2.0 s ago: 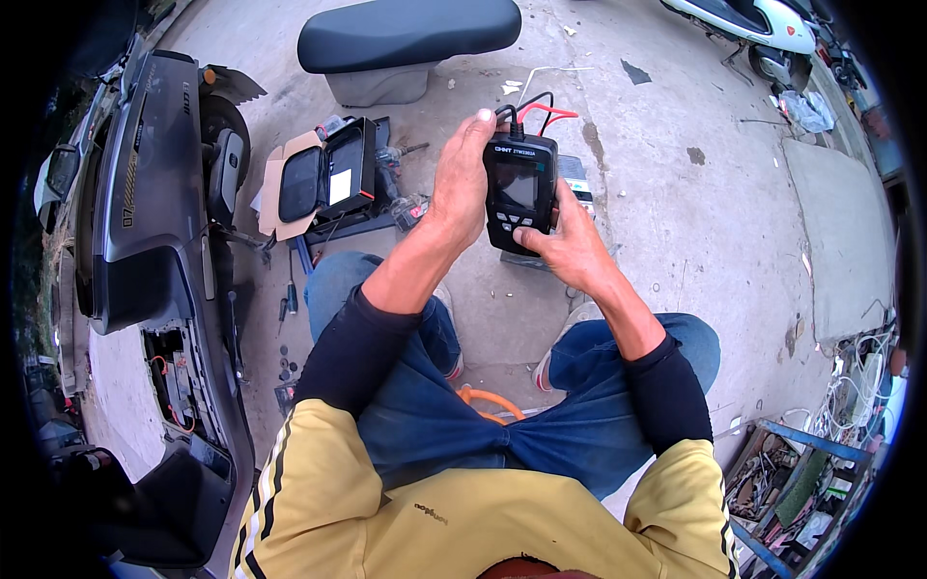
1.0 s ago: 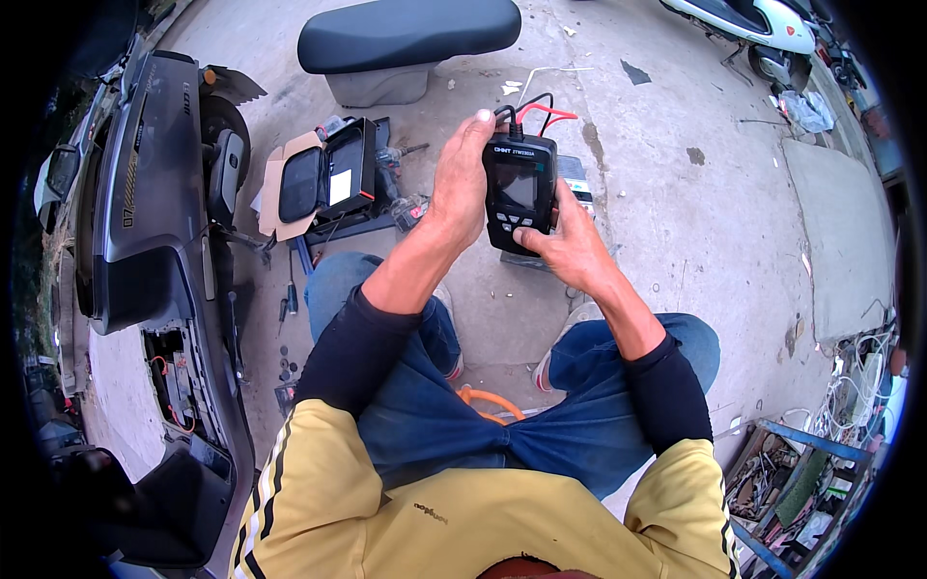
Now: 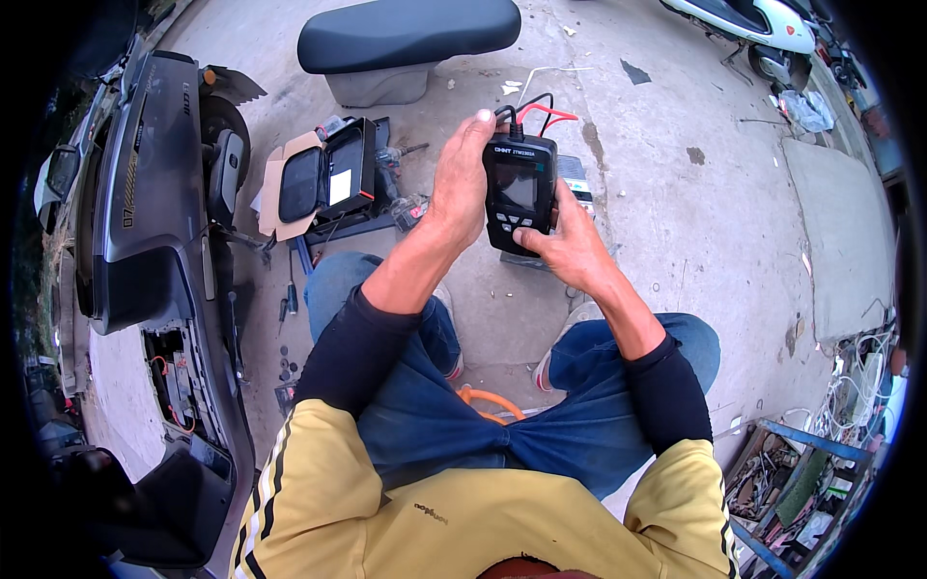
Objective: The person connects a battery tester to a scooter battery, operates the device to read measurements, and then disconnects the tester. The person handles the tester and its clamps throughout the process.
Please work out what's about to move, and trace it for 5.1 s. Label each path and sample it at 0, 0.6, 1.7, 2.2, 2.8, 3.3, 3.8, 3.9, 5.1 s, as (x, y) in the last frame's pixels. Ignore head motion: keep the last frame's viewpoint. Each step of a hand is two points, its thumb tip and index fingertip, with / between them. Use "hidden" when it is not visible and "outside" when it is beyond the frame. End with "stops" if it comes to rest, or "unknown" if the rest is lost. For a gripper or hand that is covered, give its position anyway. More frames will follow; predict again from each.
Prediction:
black battery tester with clamp leads: (520, 193) (520, 192) (521, 193) (520, 192) (520, 194) (520, 195) (572, 148) (594, 136) (657, 119)
right hand: (521, 233)/(533, 180) (521, 233)/(533, 179) (522, 234)/(531, 185) (522, 233)/(532, 183) (520, 234)/(532, 181) (517, 227)/(527, 185) (568, 173)/(564, 144) (595, 155)/(588, 133) (683, 122)/(664, 99)

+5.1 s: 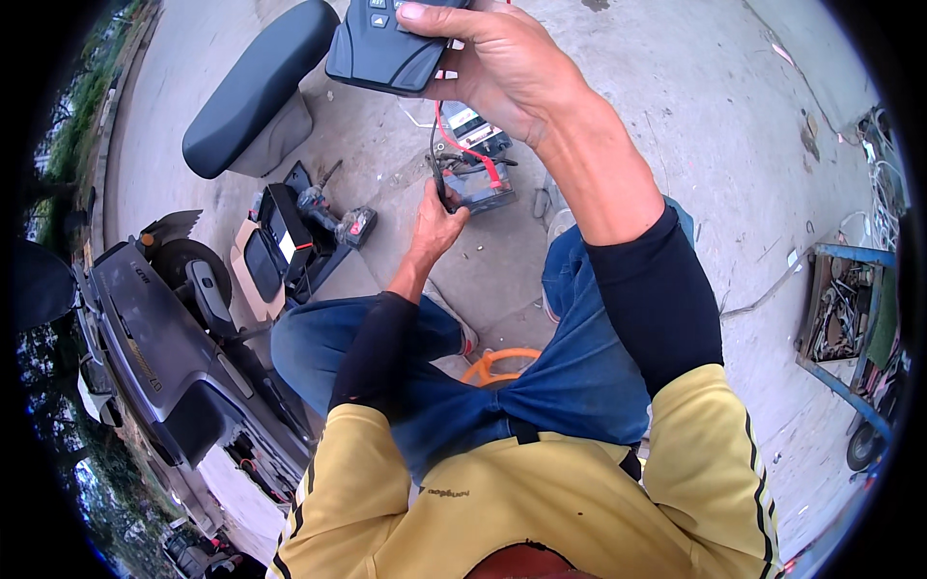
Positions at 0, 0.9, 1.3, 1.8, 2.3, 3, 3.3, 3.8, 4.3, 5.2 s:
black battery tester with clamp leads: (391, 32) (427, 2) outside (359, 41) (374, 69) (400, 25) (398, 30) (384, 65) (407, 178) (404, 269)
left hand: (462, 207)/(448, 188) (507, 188)/(487, 164) (489, 148)/(473, 127) (338, 139)/(348, 133) (357, 141)/(361, 126) (390, 162)/(406, 162) (393, 171)/(404, 154) (361, 167)/(358, 162) (360, 169)/(346, 157) (352, 247)/(343, 238)
right hand: (408, 10)/(393, 3) outside outside (368, 46)/(358, 32) (406, 85)/(367, 60) (412, 37)/(395, 23) (394, 52)/(400, 17) (389, 80)/(388, 47) (420, 186)/(401, 140) (430, 265)/(385, 236)

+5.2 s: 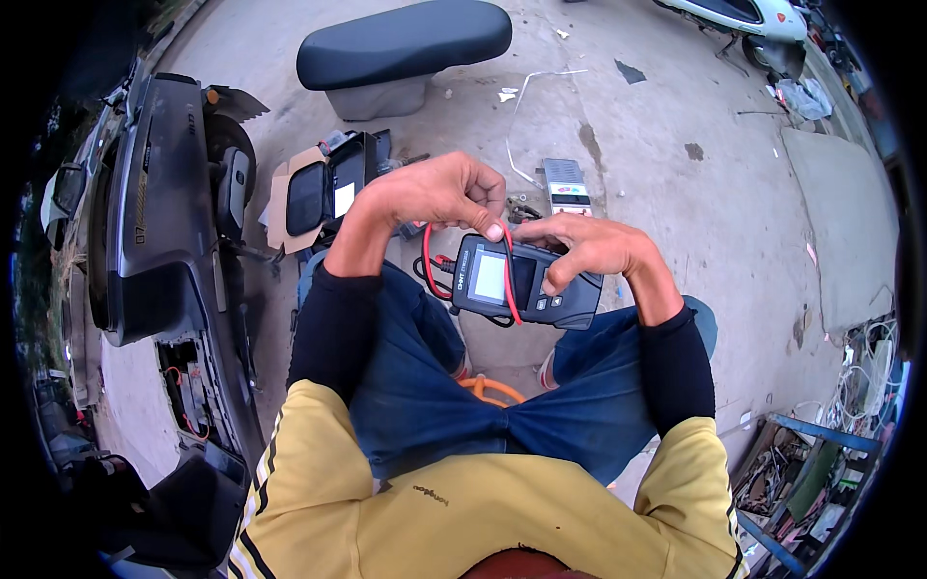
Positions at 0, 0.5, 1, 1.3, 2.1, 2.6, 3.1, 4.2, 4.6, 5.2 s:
black battery tester with clamp leads: (524, 284) (527, 267) (518, 264) (512, 268) (604, 134) (548, 241) (499, 209) (293, 160) (306, 187) (347, 167)
left hand: (498, 241)/(485, 228) (504, 206)/(492, 200) (473, 180)/(478, 187) (508, 196)/(511, 191) (509, 226)/(500, 223) (525, 203)/(530, 198) (480, 202)/(454, 148) (295, 158)/(289, 158) (314, 188)/(286, 182) (354, 184)/(334, 167)
right hand: (557, 291)/(506, 248) (567, 275)/(504, 224) (560, 276)/(499, 228) (551, 283)/(493, 237) (612, 149)/(609, 121) (532, 225)/(529, 209) (512, 216)/(491, 197) (521, 158)/(519, 144) (544, 164)/(545, 152) (539, 178)/(540, 156)

